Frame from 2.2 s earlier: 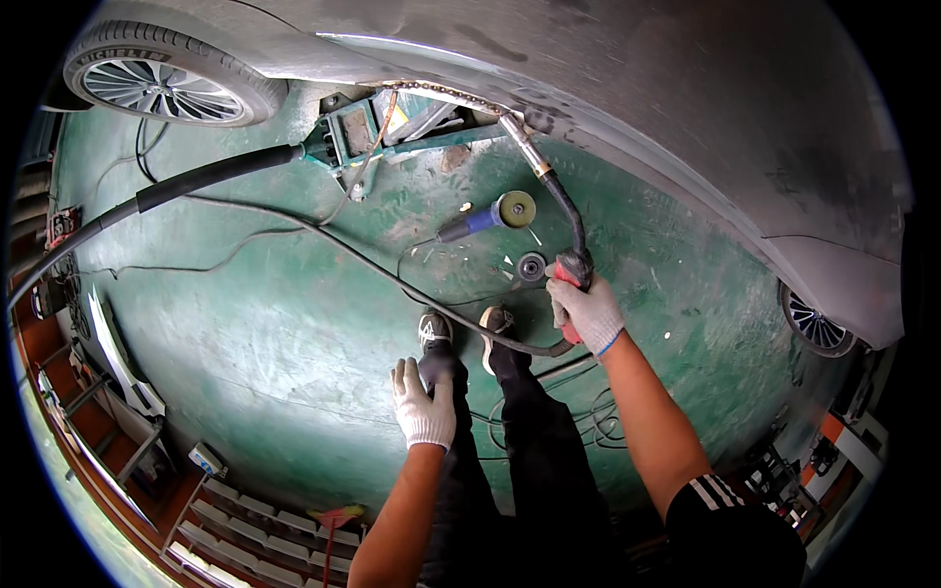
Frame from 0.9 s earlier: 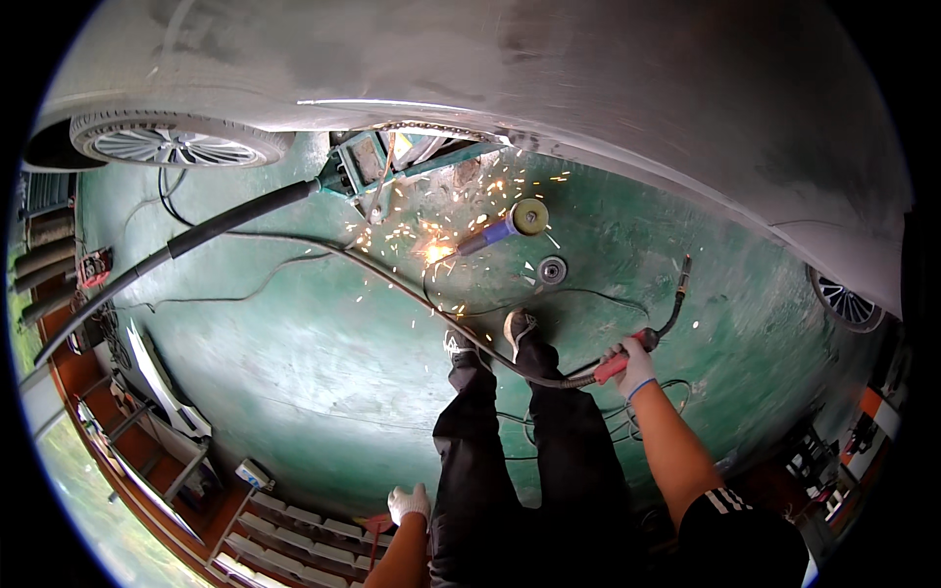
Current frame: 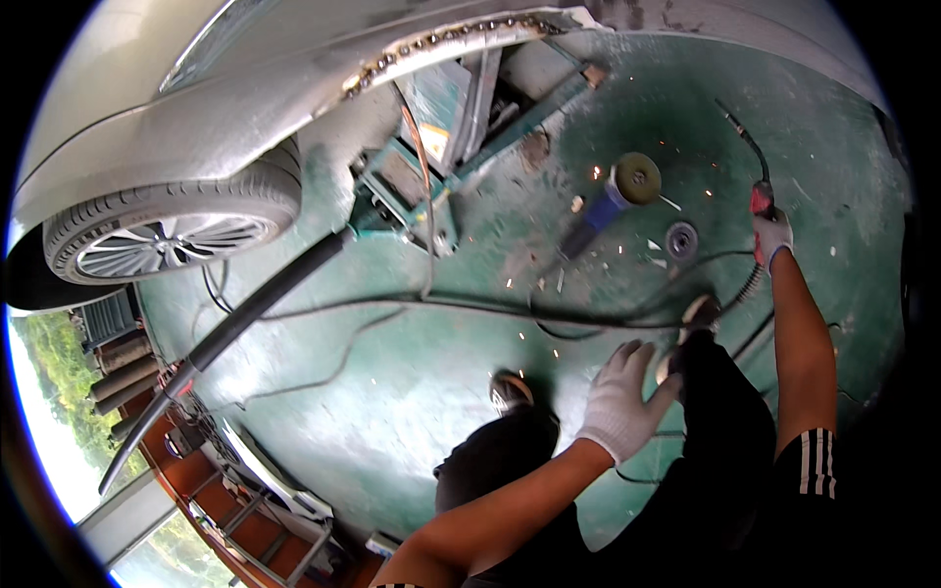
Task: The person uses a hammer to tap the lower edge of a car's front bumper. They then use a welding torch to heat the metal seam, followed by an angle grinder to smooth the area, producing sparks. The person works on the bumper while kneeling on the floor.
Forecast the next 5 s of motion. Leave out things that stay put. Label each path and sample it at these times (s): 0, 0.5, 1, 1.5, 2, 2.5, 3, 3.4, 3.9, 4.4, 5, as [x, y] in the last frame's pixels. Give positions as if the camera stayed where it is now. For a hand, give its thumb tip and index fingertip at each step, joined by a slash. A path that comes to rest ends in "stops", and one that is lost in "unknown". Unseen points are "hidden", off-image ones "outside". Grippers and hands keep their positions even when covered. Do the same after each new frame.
red-handled welding torch: [762, 201] [723, 188] [730, 194] stops
blue angle grinder: [606, 209] [606, 209] [606, 209] [606, 209] [606, 209] [611, 213] [611, 213] [614, 240] [477, 369] [438, 328] [449, 435]
green cutting disc: [638, 178] [638, 178] [638, 178] [638, 178] [638, 178] [636, 180] [645, 186] [660, 228] [532, 278] [427, 229] [460, 386]
left hand: [670, 377]/[642, 342] [703, 288]/[691, 243] [449, 229]/[412, 191] [327, 247]/[314, 235] [326, 246]/[308, 236] [396, 241]/[362, 210] [615, 337]/[605, 288] [562, 250]/[524, 216] [414, 227]/[472, 223] [375, 222]/[418, 210] [394, 355]/[421, 312]
right hand: [754, 210]/[760, 204] [727, 207]/[733, 200] [615, 316]/[621, 308] [582, 291]/[584, 289] [537, 274]/[552, 272] [545, 221]/[568, 237] [550, 222]/[564, 228] [557, 225]/[550, 225] [460, 353]/[436, 341] [463, 282]/[455, 266] [423, 304]/[421, 298]

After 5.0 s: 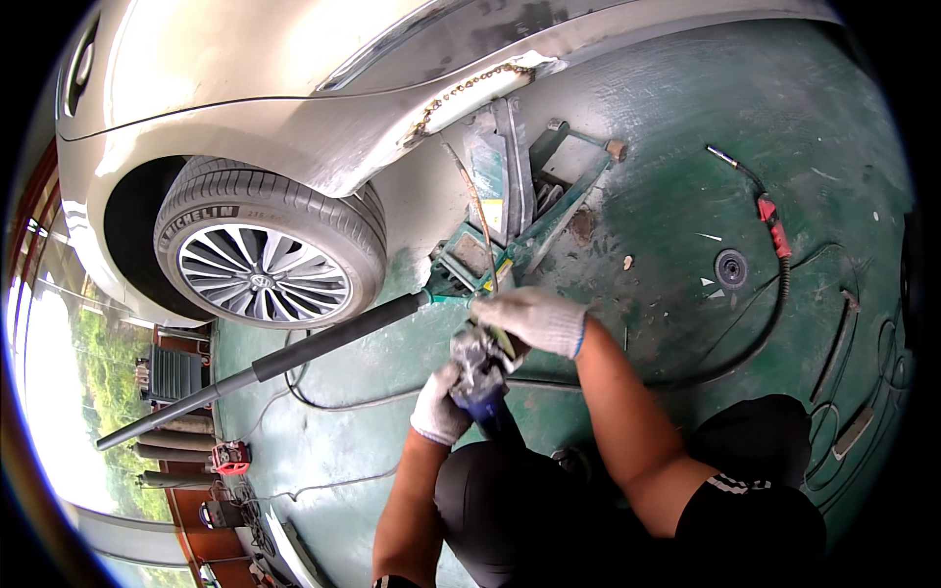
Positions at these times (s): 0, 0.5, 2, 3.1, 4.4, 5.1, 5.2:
blue angle grinder: [484, 391] [456, 411] [527, 396] [464, 395] [626, 391] [607, 410] [612, 416]
green cutting disc: [497, 332] [473, 362] [557, 360] [496, 339] [647, 181] [660, 265] [660, 265]
left hand: [449, 366]/[483, 346] [471, 400]/[499, 373] [519, 393]/[543, 388] [459, 359]/[504, 340] [470, 309]/[565, 308] [461, 315]/[534, 289] [456, 327]/[545, 308]
right hand: [477, 306]/[481, 325] [491, 355]/[496, 356] [519, 323]/[544, 334] [508, 346]/[499, 325] [650, 167]/[636, 167] [702, 287]/[741, 264] [704, 283]/[737, 265]

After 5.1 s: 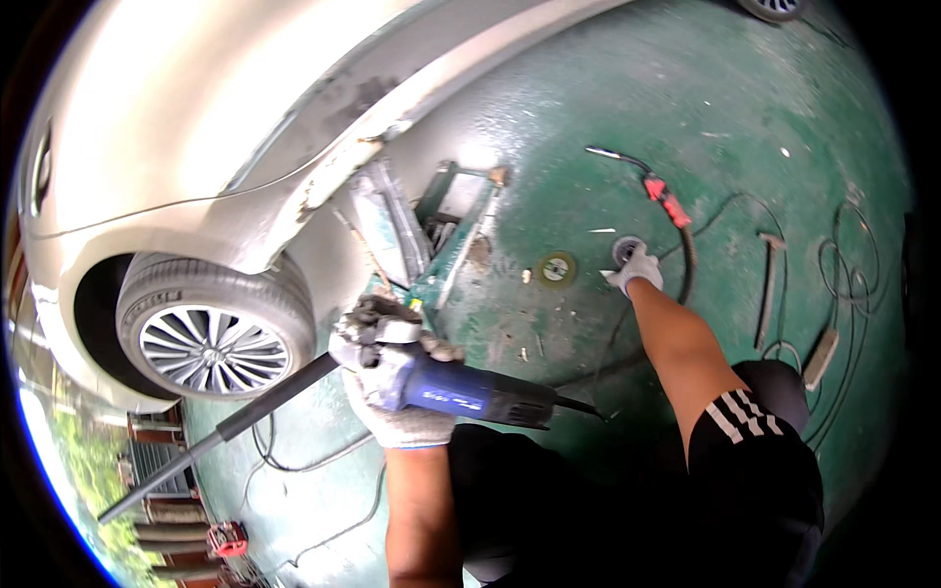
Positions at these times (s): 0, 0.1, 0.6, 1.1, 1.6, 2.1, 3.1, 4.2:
blue angle grinder: [441, 387] [444, 388] [439, 395] [444, 428] [434, 421] [430, 423] [420, 415] [446, 418]
gray flap disc: [628, 251] [624, 252] [520, 198] [321, 388] [292, 391] [318, 385] [326, 375] hidden
left hand: [344, 341]/[391, 311] [344, 352]/[402, 324] [341, 361]/[393, 321] [355, 385]/[395, 365] [363, 353]/[399, 328] [351, 383]/[395, 383] [353, 372]/[384, 373] [355, 374]/[375, 366]
right hand: [608, 278]/[645, 245] [610, 274]/[641, 247] [541, 195]/[543, 208] [364, 342]/[365, 337] [356, 402]/[333, 348] [545, 247]/[550, 244] [327, 360]/[311, 350] [285, 340]/[276, 328]

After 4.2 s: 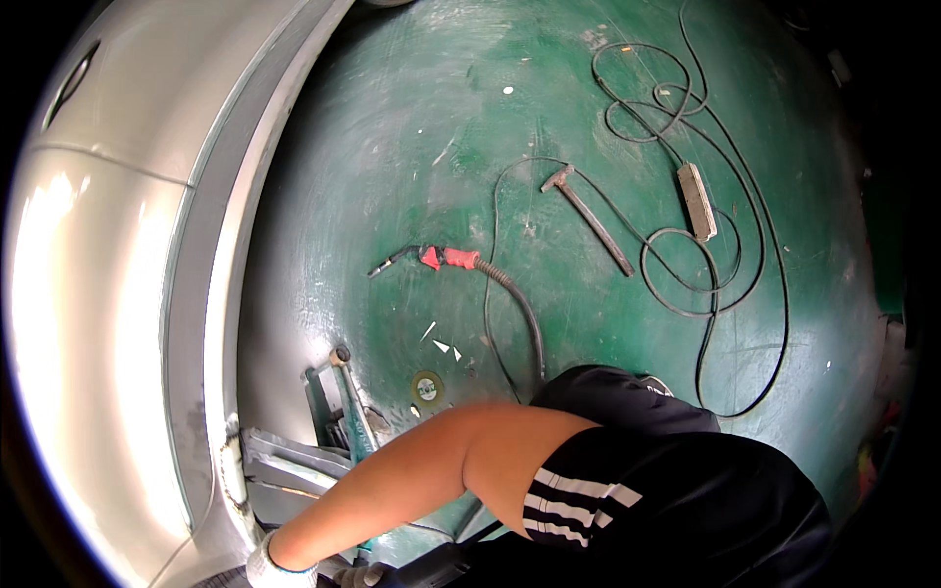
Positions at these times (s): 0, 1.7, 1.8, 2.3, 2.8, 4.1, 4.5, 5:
blue angle grinder: [412, 573] [389, 567] [380, 556] [375, 562] [374, 555] [385, 571] [388, 566] [394, 577]
gray flap disc: hidden hidden hidden hidden hidden [308, 582] [328, 560] [341, 567]
small metal lock nut: hidden hidden hidden hidden hidden hidden [312, 575] outside
left hand: [332, 587]/[337, 577] [319, 543]/[337, 527] [316, 548]/[335, 532] [293, 566]/[315, 548] [279, 569]/[300, 549] [322, 585]/[331, 565] [319, 549]/[324, 535] [333, 558]/[336, 549]
right hand: outside/[283, 586] outside/[272, 587] outside/[266, 587] outside [279, 586]/[267, 572] [302, 579]/[304, 575] [315, 571]/[305, 571] outside/[308, 585]

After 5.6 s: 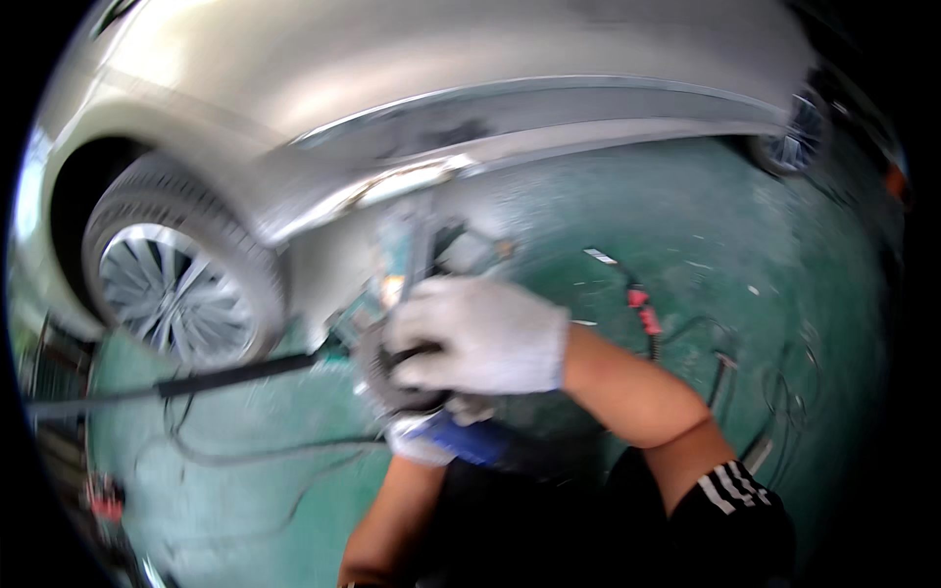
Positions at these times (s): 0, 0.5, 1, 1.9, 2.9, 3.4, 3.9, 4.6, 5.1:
blue angle grinder: [463, 438] [447, 429] [442, 436] [458, 448] [465, 452] [455, 450] [472, 449] [449, 448] [463, 454]
gray flap disc: [403, 367] [371, 366] [359, 365] [385, 379] [396, 378] [373, 380] [371, 378] [367, 376] [385, 381]
left hand: [409, 348]/[447, 357] [374, 376]/[419, 391] [368, 371]/[407, 383] [390, 355]/[436, 381] [413, 360]/[445, 404] [371, 379]/[430, 400] [367, 362]/[411, 381] [391, 371]/[429, 401] [379, 378]/[434, 378]
right hand: [414, 372]/[413, 348] [405, 367]/[412, 351] [389, 377]/[400, 361] [402, 386]/[390, 357] [400, 383]/[402, 366] [388, 374]/[402, 369] [372, 372]/[369, 364] [387, 362]/[412, 359] [427, 367]/[410, 364]

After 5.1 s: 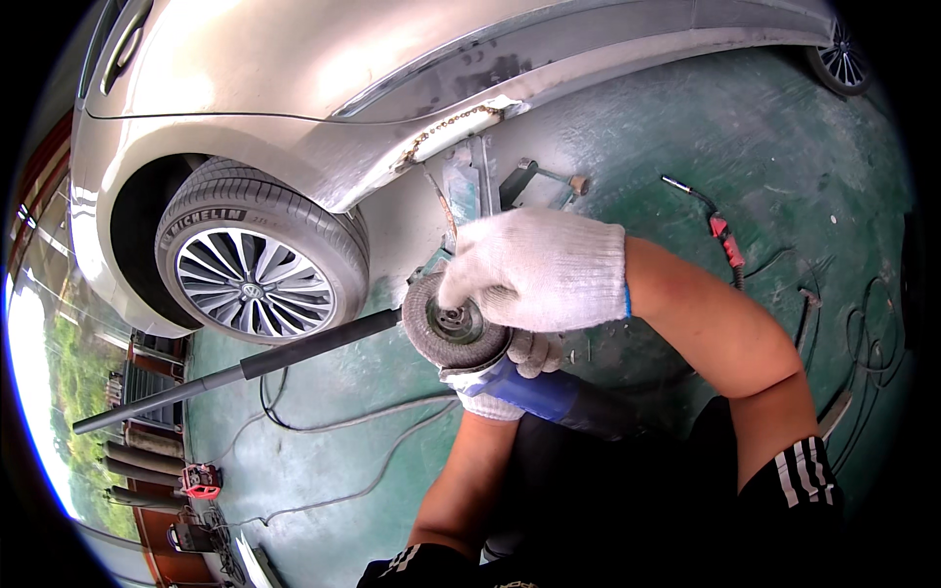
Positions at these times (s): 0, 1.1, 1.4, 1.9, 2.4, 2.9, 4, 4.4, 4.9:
blue angle grinder: [532, 391] [535, 389] [530, 387] [544, 359] [565, 349] [558, 355] [551, 334] [533, 321] [542, 313]
gray flap disc: [454, 319] [454, 321] [452, 316] [491, 259] [532, 250] [525, 258] [547, 281] hidden hidden
left hand: [450, 317]/[501, 313] [449, 317]/[497, 307] [445, 316]/[496, 308] [429, 320]/[504, 275] [494, 325]/[533, 267] [501, 341]/[532, 265] [575, 360]/[521, 315] [559, 343]/[526, 308] [569, 341]/[529, 289]
right hand: [485, 298]/[471, 298] [489, 266]/[464, 284] [483, 280]/[461, 295] [475, 261]/[467, 245] [482, 177]/[496, 181] [504, 229]/[511, 229] [553, 276]/[566, 279] [538, 269]/[562, 277] [553, 261]/[566, 271]

